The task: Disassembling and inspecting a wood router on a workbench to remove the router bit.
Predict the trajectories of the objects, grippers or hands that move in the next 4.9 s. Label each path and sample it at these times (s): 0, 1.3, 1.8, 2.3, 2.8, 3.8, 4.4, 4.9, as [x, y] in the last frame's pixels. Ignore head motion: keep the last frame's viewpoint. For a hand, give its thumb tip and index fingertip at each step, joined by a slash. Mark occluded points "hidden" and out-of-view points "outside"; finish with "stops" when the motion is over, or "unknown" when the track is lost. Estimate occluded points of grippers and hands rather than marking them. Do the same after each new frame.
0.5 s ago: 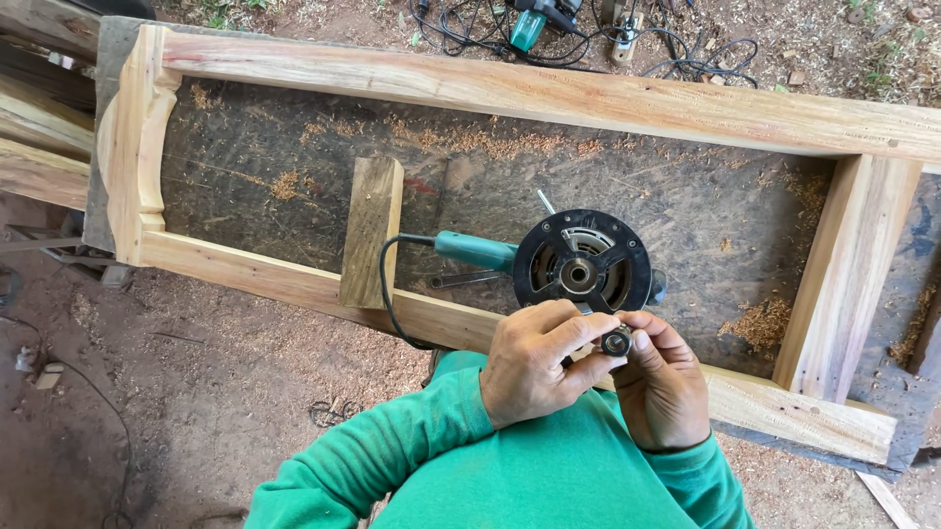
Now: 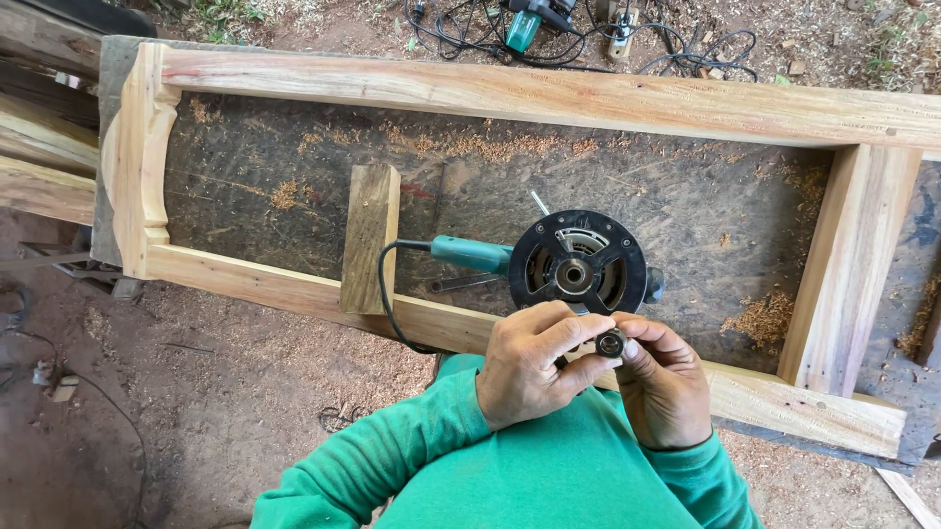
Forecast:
yellow router bit with steel shank: hidden [583, 322] [582, 334] [590, 339] [571, 357] [585, 366] [704, 279] [667, 274]
metal collet nut: [610, 344] [617, 328] [615, 330] [613, 333] [609, 361] [616, 365] [727, 276] [683, 269]
left hand: [612, 357]/[610, 323] [578, 348]/[578, 307] [577, 347]/[580, 325] [586, 348]/[579, 336] [583, 373]/[588, 332] [590, 402]/[588, 357] [471, 306]/[461, 298] [476, 269]/[477, 252]
right hand: [631, 348]/[626, 329] [645, 335]/[640, 314] [635, 342]/[637, 319] [622, 347]/[632, 327] [630, 373]/[623, 346] [650, 372]/[638, 355] [721, 285]/[728, 262] [673, 279]/[686, 257]

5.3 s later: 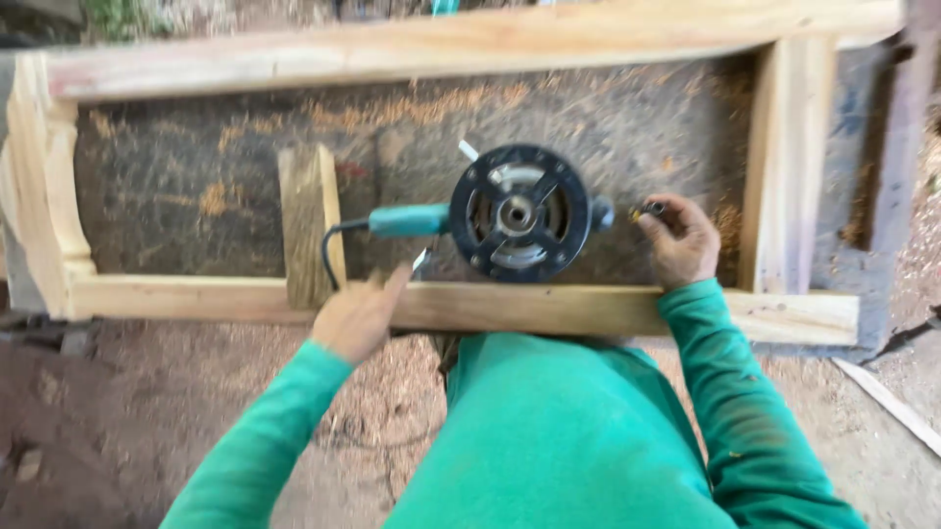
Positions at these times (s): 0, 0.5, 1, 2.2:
yellow router bit with steel shank: [641, 212] [653, 200] [661, 200] hidden
metal collet nut: [656, 209] [666, 200] [674, 200] hidden
adjustable wrench: [418, 266] [538, 381] [798, 263] [778, 186]
left hand: [385, 294]/[402, 267] [485, 392]/[514, 380] [677, 304]/[693, 243] [662, 246]/[699, 194]
right hand: [642, 220]/[656, 200] [651, 214]/[664, 189] [653, 217]/[672, 187] [652, 210]/[688, 173]

